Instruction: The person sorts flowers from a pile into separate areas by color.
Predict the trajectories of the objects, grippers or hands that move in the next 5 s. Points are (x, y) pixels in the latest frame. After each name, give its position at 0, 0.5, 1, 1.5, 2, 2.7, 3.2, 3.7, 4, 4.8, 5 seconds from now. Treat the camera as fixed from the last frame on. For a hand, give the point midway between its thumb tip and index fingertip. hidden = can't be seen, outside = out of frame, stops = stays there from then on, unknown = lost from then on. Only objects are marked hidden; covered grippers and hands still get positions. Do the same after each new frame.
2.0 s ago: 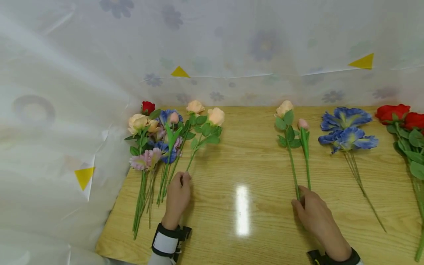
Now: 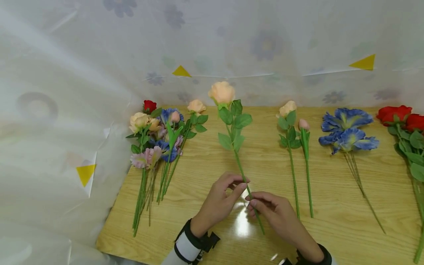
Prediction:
peach rose: (235, 147) (264, 140) (277, 142) (286, 141) (280, 144) (276, 145) stops
peach rose: (185, 140) (185, 140) (185, 140) (185, 140) (185, 142) (189, 136) (195, 125) (210, 116) (233, 117) (286, 133) (285, 133)
left hand: (249, 184) (208, 177) (180, 175) (176, 178) (179, 182) (187, 173) (192, 171) (203, 173) (220, 178) (257, 194) (263, 200)
right hand: (253, 201) (275, 188) (289, 185) (302, 180) (298, 181) (295, 180) (287, 182) (274, 182) (265, 181) (255, 187) (261, 185)

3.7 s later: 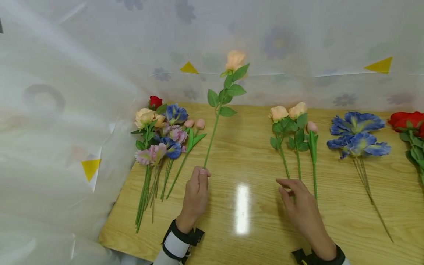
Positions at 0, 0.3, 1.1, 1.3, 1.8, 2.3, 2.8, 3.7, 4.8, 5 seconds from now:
peach rose: (218, 115) (242, 117) (297, 136) (296, 136) (302, 130) (304, 137) (296, 141) (297, 146) (299, 149) (299, 149)
pink tulip: (189, 149) (189, 149) (189, 149) (189, 149) (189, 149) (189, 149) (189, 149) (195, 147) (197, 131) (208, 133)
left hand: (209, 173) (226, 179) (264, 197) (269, 203) (233, 185) (183, 173) (178, 178) (184, 174) (199, 165) (212, 167)
right hand: (281, 185) (272, 184) (262, 190) (268, 188) (291, 182) (302, 181) (300, 182) (301, 183) (288, 184) (277, 187)

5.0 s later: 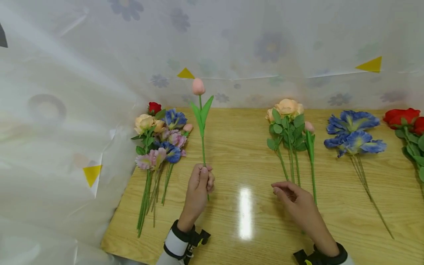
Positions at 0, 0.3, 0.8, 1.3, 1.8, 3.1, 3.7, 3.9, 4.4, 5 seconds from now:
pink tulip: (203, 134) (221, 136) (247, 146) (254, 149) (285, 140) (329, 159) (323, 162) stops
pink tulip: (179, 146) (179, 146) (179, 146) (179, 146) (179, 146) (179, 146) (179, 146) (179, 146) (181, 149) (190, 139)
left hand: (211, 169) (231, 174) (253, 186) (262, 188) (215, 173) (169, 178) (171, 178) (172, 179) (178, 180) (192, 167)
right hand: (276, 187) (261, 193) (251, 197) (256, 199) (295, 183) (339, 192) (328, 196) (327, 196) stops

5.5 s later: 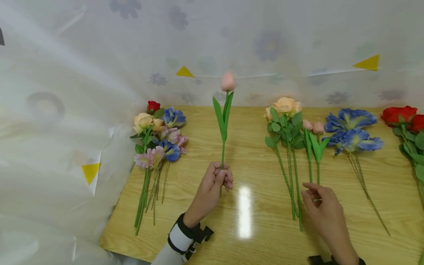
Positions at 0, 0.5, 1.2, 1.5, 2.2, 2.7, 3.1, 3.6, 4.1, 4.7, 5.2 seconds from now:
pink tulip: (224, 138) (249, 152) (261, 150) (310, 147) (327, 150) (328, 151) (324, 153) (320, 158) (317, 159) stops
pink iris: (174, 140) (174, 140) (174, 140) (174, 140) (174, 140) (174, 140) (181, 143) (184, 137) (173, 134) (225, 125) (232, 131)
blue iris: (170, 153) (170, 153) (170, 153) (170, 153) (170, 153) (170, 153) (172, 151) (208, 144) stops
left hand: (229, 169) (260, 189) (255, 186) (215, 175) (172, 178) (171, 180) (179, 181) (182, 174) (192, 168) (237, 177) (249, 181)
right hand: (304, 189) (263, 199) (279, 191) (317, 183) (336, 185) (338, 186) (335, 185) (329, 188) (316, 184) (247, 194) (241, 195)

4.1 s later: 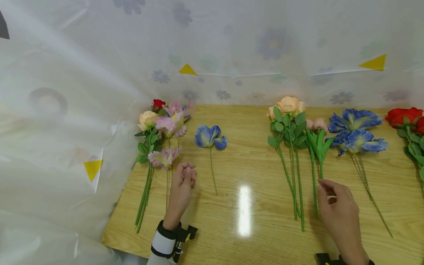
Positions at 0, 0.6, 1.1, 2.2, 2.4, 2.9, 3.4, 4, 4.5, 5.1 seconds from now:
pink iris: (176, 132) (229, 124) (235, 130) (260, 146) stops
blue iris: (211, 142) (211, 142) (211, 142) (211, 142) (211, 142) (214, 146) (212, 138) (241, 141) (274, 133) (375, 141)
left hand: (195, 167) (239, 176) (252, 181) (213, 174) (215, 180) (210, 185) (228, 179) (255, 190) (224, 171) (189, 173)
right hand: (319, 184) (250, 193) (243, 195) (265, 189) (268, 188) (266, 184) (256, 185) (254, 192) (291, 188) (375, 194)

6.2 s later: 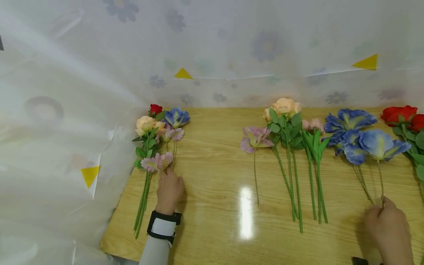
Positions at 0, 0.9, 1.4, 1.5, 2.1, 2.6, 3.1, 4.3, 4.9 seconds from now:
blue iris: (378, 152) (385, 165) stops
blue iris: (177, 119) (183, 96) (192, 77) (205, 76) (232, 97) (300, 80) (381, 98) (381, 103) (391, 126)
pink iris: (158, 163) (158, 163) (158, 163) (158, 163) (158, 163) (158, 163) (158, 163) (169, 148) (179, 145)
left hand: (177, 174) (186, 169) (220, 173) (231, 179) (266, 197) (208, 176) (171, 188) (174, 178) (187, 172)
right hand: (386, 202) (377, 198) (312, 186) (293, 189) (267, 207) (326, 189) (396, 199) (403, 204) (381, 208)

